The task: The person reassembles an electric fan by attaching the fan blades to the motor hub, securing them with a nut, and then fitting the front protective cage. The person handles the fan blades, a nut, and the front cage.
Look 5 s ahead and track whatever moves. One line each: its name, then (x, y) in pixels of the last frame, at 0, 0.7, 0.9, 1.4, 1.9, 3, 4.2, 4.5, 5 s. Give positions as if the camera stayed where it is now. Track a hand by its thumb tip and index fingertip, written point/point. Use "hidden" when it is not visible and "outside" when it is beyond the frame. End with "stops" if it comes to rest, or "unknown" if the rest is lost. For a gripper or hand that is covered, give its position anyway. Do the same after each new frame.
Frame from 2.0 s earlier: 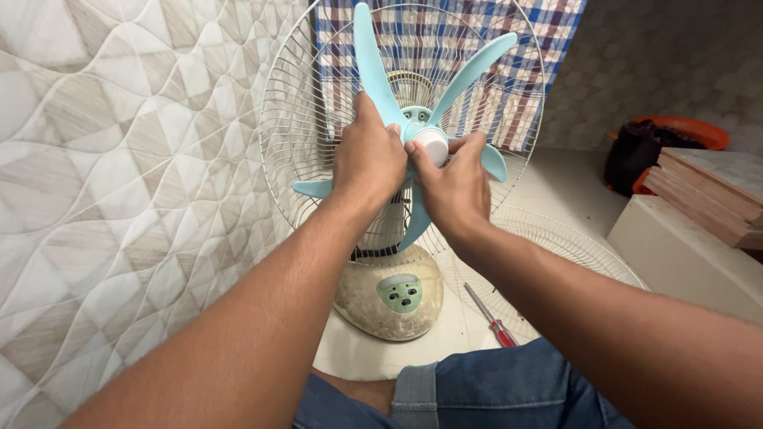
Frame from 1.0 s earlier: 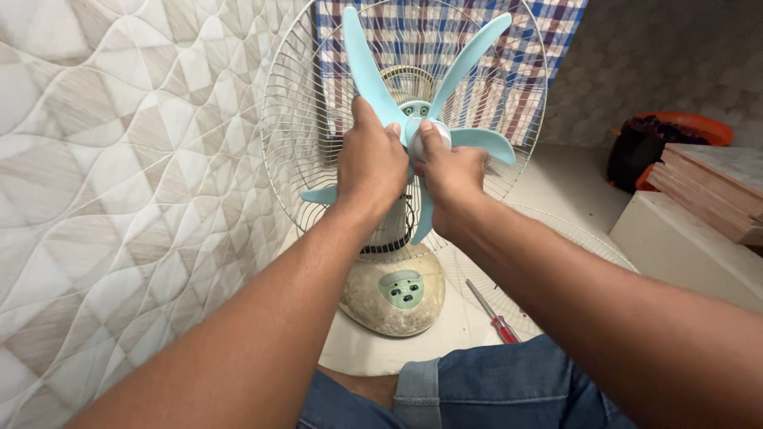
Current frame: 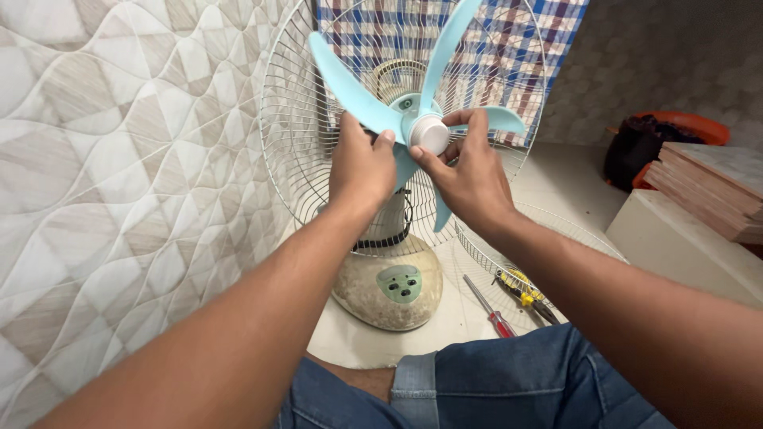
white blade nut cap: (430, 136) (412, 125) stops
front wire fan cage: (536, 256) (536, 256) (536, 256) (536, 256) (536, 256) (536, 256) (537, 258) (551, 258) (586, 223)
left hand: (389, 130)/(368, 117) (367, 252)/(379, 275) (358, 245)/(371, 261) (359, 232)/(366, 243) (401, 283)/(391, 277) outside (372, 271)/(383, 283) (389, 270)/(406, 283) (389, 269)/(394, 285)
right hand: (414, 150)/(452, 123) (453, 249)/(443, 259) (448, 241)/(438, 251) (445, 232)/(434, 246) (430, 297)/(432, 306) (501, 176)/(501, 185) (500, 285)/(489, 278) (527, 281)/(514, 279) (627, 197)/(594, 194)

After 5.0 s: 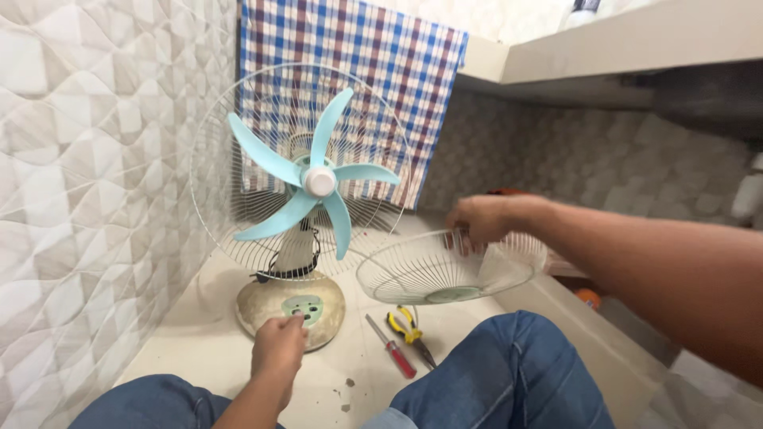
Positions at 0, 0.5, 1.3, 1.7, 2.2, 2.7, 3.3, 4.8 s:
front wire fan cage: (453, 268) (357, 229) (317, 278) (358, 268) (468, 266) (451, 278) (439, 287) (433, 300)
yellow-handled pliers: (411, 335) (411, 335) (411, 335) (411, 335) (411, 335) (411, 335) (411, 335) (352, 381)
left hand: (298, 317)/(303, 333) (188, 325)/(226, 338) (157, 305)/(202, 313) (226, 329)/(261, 324) (321, 355)/(330, 357) (312, 372)/(317, 376) (311, 375)/(321, 380) (357, 402)/(335, 362)
right hand: (471, 246)/(453, 245) (457, 123)/(431, 121) (423, 213)/(406, 225) (461, 201)/(442, 207) (563, 222)/(561, 233) (518, 260)/(515, 279) (437, 288)/(438, 311) (365, 384)/(345, 358)

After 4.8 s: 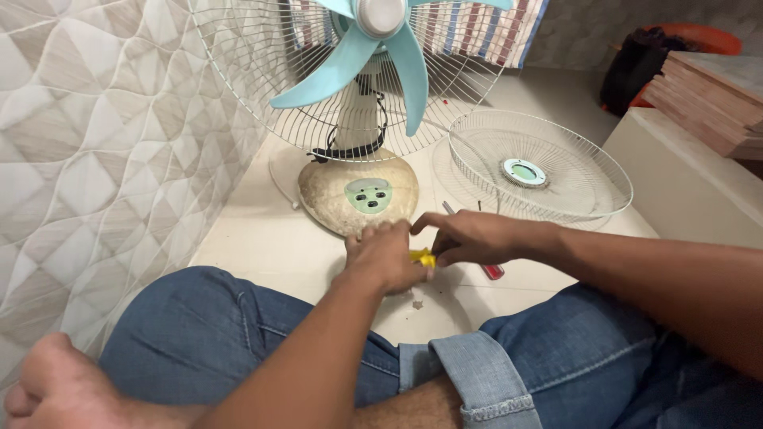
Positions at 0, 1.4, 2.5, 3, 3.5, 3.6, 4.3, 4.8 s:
yellow-handled pliers: (422, 257) (406, 286) stops
white plastic cage rim band: (477, 155) (477, 155) (477, 155) (477, 155) (477, 155) (477, 155) (456, 164) (447, 183)
left hand: (428, 278)/(404, 234) (359, 244)/(350, 245) (369, 242)/(362, 241) (374, 242)/(367, 242) (363, 236)/(353, 236) (343, 229)/(333, 232) (288, 173)/(287, 182) (293, 167)/(289, 172)
right hand: (439, 261)/(416, 231) (496, 226)/(487, 226) (494, 226)/(495, 227) (485, 231)/(488, 227) (508, 211)/(501, 222) (508, 215)/(506, 224) (440, 195)/(427, 200) (379, 105)/(376, 113)

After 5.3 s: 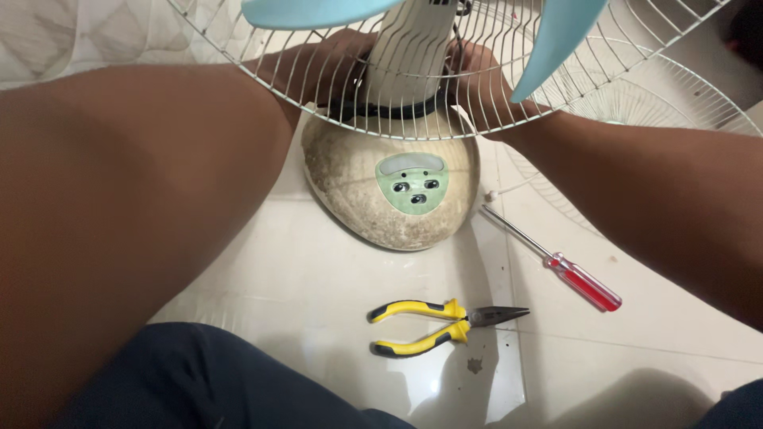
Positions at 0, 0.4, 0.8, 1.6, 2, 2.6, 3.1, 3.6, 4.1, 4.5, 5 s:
white plastic cage rim band: (525, 181) (515, 181) (568, 120) (477, 194) (458, 210) (433, 203) (487, 222) (532, 231) (528, 241) (525, 241) (512, 280)
left hand: (322, 111)/(319, 118) (343, 103)/(341, 111) (325, 105)/(333, 104) (432, 281)/(413, 209) (473, 257)/(433, 229) (452, 289)/(439, 280) (511, 249)/(514, 246) (544, 248)/(543, 231) (506, 253)/(488, 227) (524, 270)/(515, 240) (508, 280)/(513, 256)
right hand: (438, 64)/(431, 62) (445, 43)/(434, 53) (468, 136)/(470, 144) (544, 282)/(546, 277) (514, 301)/(512, 311) (516, 232)/(516, 214) (536, 262)/(536, 263) (625, 234)/(590, 246) (627, 241)/(599, 196) (638, 220)/(609, 210) (617, 234)/(592, 238)

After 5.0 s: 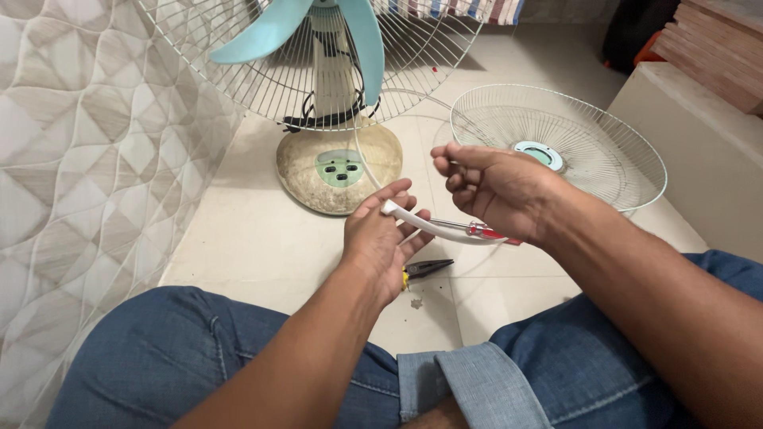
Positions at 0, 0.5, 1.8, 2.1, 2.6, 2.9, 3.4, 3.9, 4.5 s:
white plastic cage rim band: (439, 231) (425, 227) (467, 213) (470, 218) (477, 222) (476, 220) (470, 222) (404, 207) (405, 207)
left hand: (401, 200)/(406, 187) (367, 194)/(382, 181) (407, 191)/(428, 201) (410, 195)/(432, 205) (419, 201)/(440, 210) (418, 199)/(439, 207) (412, 203)/(435, 209) (415, 207)/(434, 214) (415, 208)/(434, 216)
right hand: (449, 146)/(438, 153) (416, 212)/(410, 219) (429, 179)/(423, 176) (426, 197)/(422, 199) (432, 200)/(428, 194) (432, 196)/(425, 192) (428, 204)/(433, 206) (425, 211)/(432, 210) (429, 211)/(432, 213)

